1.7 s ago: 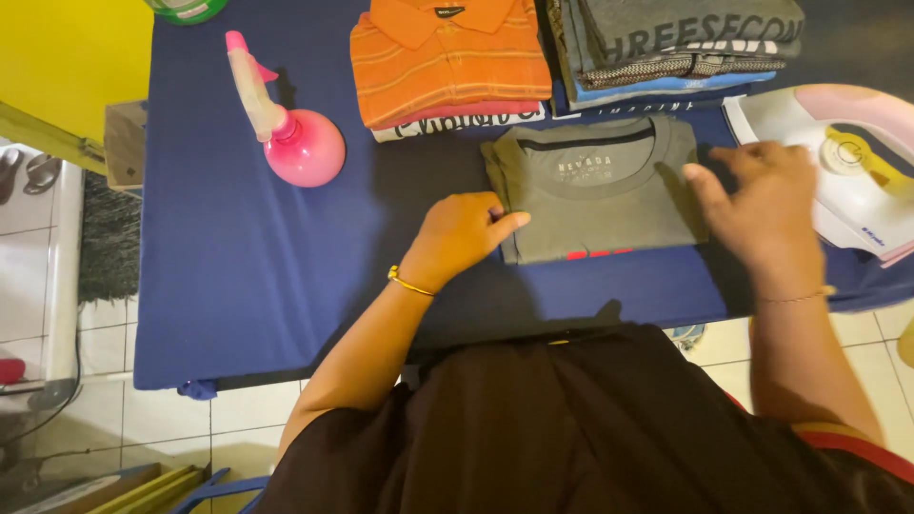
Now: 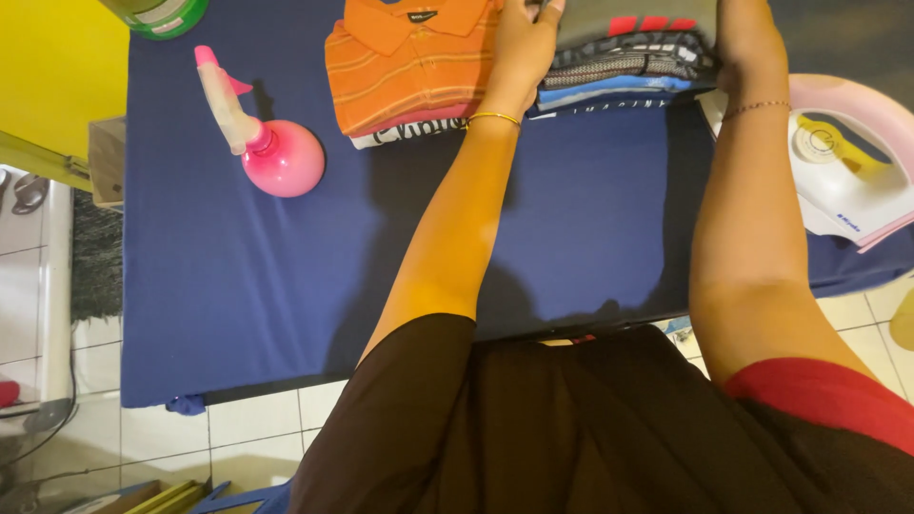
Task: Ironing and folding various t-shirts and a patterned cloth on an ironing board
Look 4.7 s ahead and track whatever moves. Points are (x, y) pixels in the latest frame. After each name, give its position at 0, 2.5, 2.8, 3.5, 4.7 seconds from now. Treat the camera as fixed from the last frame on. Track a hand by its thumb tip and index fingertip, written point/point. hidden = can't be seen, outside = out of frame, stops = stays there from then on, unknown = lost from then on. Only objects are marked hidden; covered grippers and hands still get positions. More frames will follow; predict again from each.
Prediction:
folded grey t-shirt with red print: (636, 17) outside outside (632, 7) (613, 9)
right hand: outside outside (549, 31)/outside (529, 52)/(530, 47) (545, 41)/(545, 20)

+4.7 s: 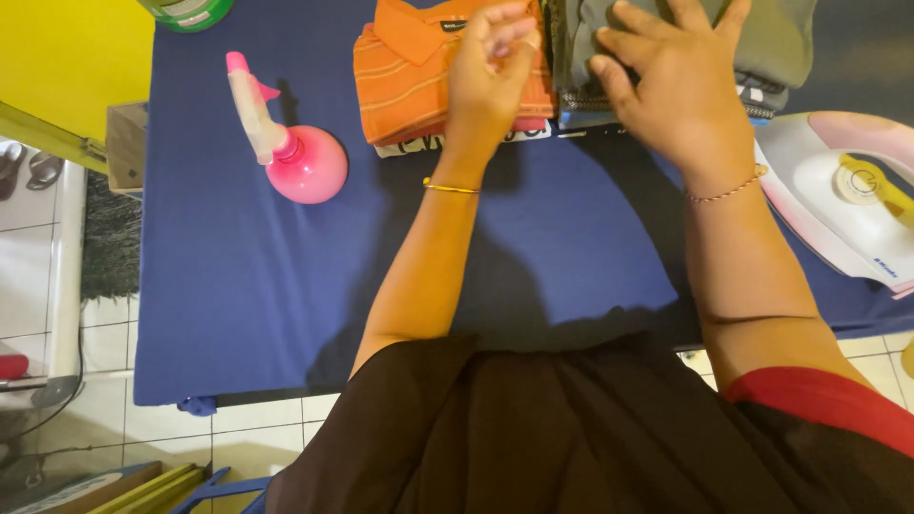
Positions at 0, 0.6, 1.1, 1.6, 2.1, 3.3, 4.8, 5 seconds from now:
pink and white iron: (850, 197) (850, 197) (850, 197) (850, 197) (850, 197) (850, 197) hidden (823, 131)
folded grey t-shirt with red print: (685, 40) (659, 70) (659, 70) (659, 70) (659, 70) hidden hidden hidden
orange striped polo shirt: (436, 69) (445, 84) (420, 60) (440, 105) (595, 191) (620, 222) (600, 218) (598, 222)
left hand: (536, 40)/(525, 18) (449, 102)/(445, 69) (444, 90)/(447, 100) (447, 92)/(416, 56) (540, 165)/(544, 124) (459, 173)/(492, 128) (585, 267)/(593, 201) (582, 223)/(594, 182)
right hand: (599, 60)/(599, 38) (524, 53)/(560, 60) (474, 59)/(495, 54) (482, 136)/(478, 100) (638, 196)/(637, 153) (796, 175)/(778, 131) unknown

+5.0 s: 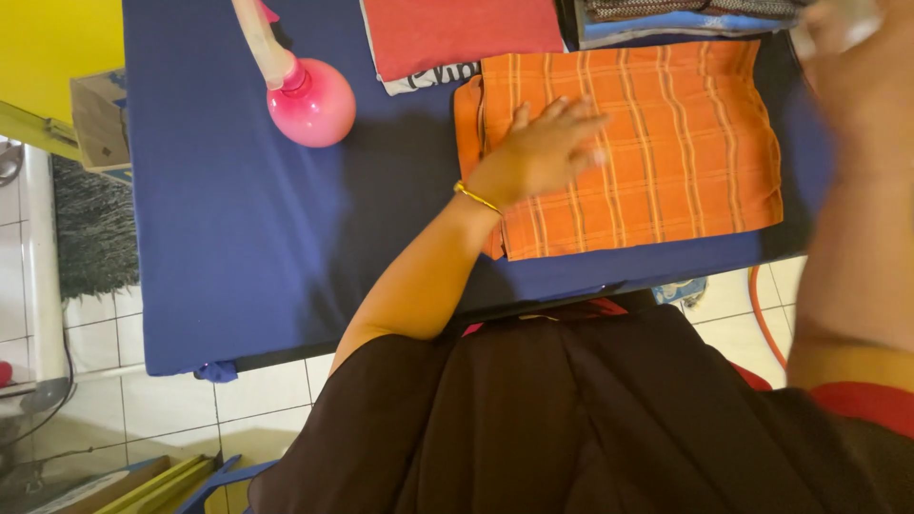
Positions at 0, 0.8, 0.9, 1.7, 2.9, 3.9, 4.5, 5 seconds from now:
pink and white iron: (850, 29) (835, 77) stops
left hand: (607, 151)/(612, 110) (474, 23)/(489, 22) (478, 18)/(496, 15) (496, 98)/(498, 14) (577, 85)/(570, 39) (510, 100)/(526, 87) (559, 248)/(569, 204) (514, 201)/(521, 208)
right hand: (814, 14)/outside (626, 74)/(615, 70) (630, 64)/(619, 54) (508, 202)/(499, 128) (608, 142)/(598, 128) (500, 231)/(501, 232) (639, 138)/(645, 102) (630, 146)/(643, 102)

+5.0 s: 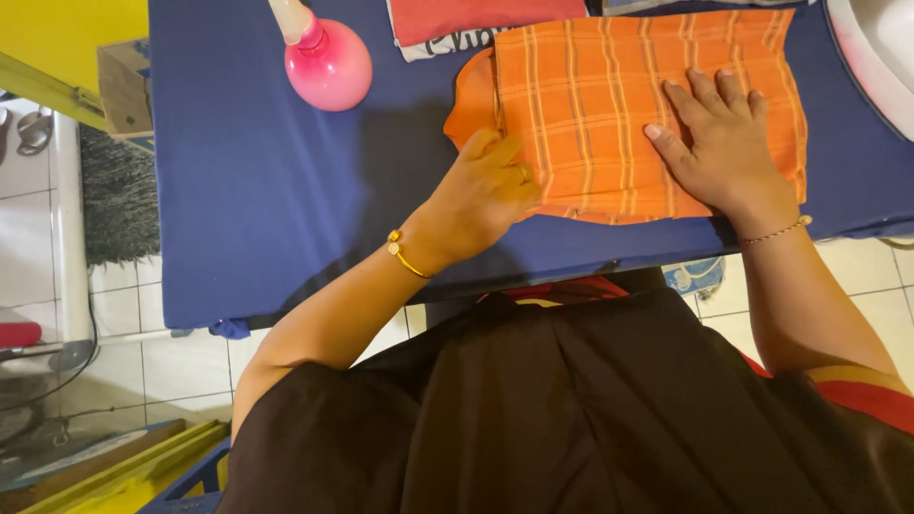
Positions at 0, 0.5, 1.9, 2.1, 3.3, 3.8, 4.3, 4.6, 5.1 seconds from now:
pink and white iron: (877, 54) (877, 54) (845, 83) (690, 66) (831, 73) (686, 176) (753, 157) (741, 160) (795, 151)
orange striped polo shirt: (631, 117) (632, 113) (635, 129) (635, 129) (635, 129) (635, 129) (635, 129) (613, 132) (624, 130)
left hand: (530, 179)/(536, 186) (669, 193)/(686, 145) (653, 133)/(650, 46) (652, 141)/(628, 36) (635, 141)/(636, 61) (588, 50)/(616, 50) (604, 76)/(613, 74) (527, 228)/(510, 209) (545, 206)/(514, 201)
right hand: (651, 128)/(668, 84) (689, 103)/(706, 61) (785, 40)/(840, 43) (639, 31)/(699, 14) (801, 10)/(874, 6) (659, 160)/(692, 128) (732, 138)/(834, 154) (722, 130)/(773, 98) (770, 109)/(825, 102)

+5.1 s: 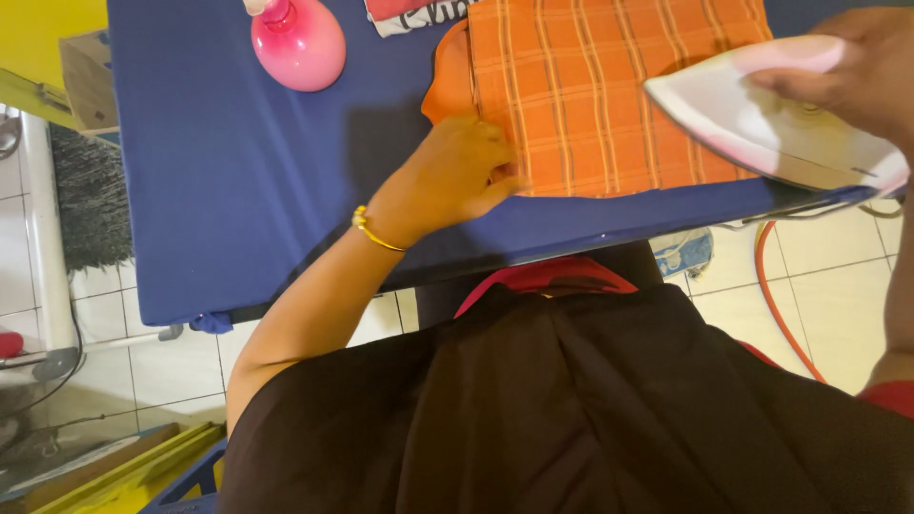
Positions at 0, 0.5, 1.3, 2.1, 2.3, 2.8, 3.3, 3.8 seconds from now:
pink and white iron: (774, 114) (727, 20) (671, 16) (860, 1) outside outside stops
orange striped polo shirt: (600, 97) (619, 97) (619, 97) (619, 97) (619, 97) (622, 92) (522, 103) (535, 105)
left hand: (525, 182)/(494, 179) (613, 105)/(589, 34) (616, 107)/(600, 12) (612, 108)/(610, 48) (619, 107)/(615, 90) (599, 54)/(591, 57) (458, 59)/(428, 68) (486, 69)/(487, 50)
right hand: (749, 75)/(804, 67) outside (627, 6)/outside unknown

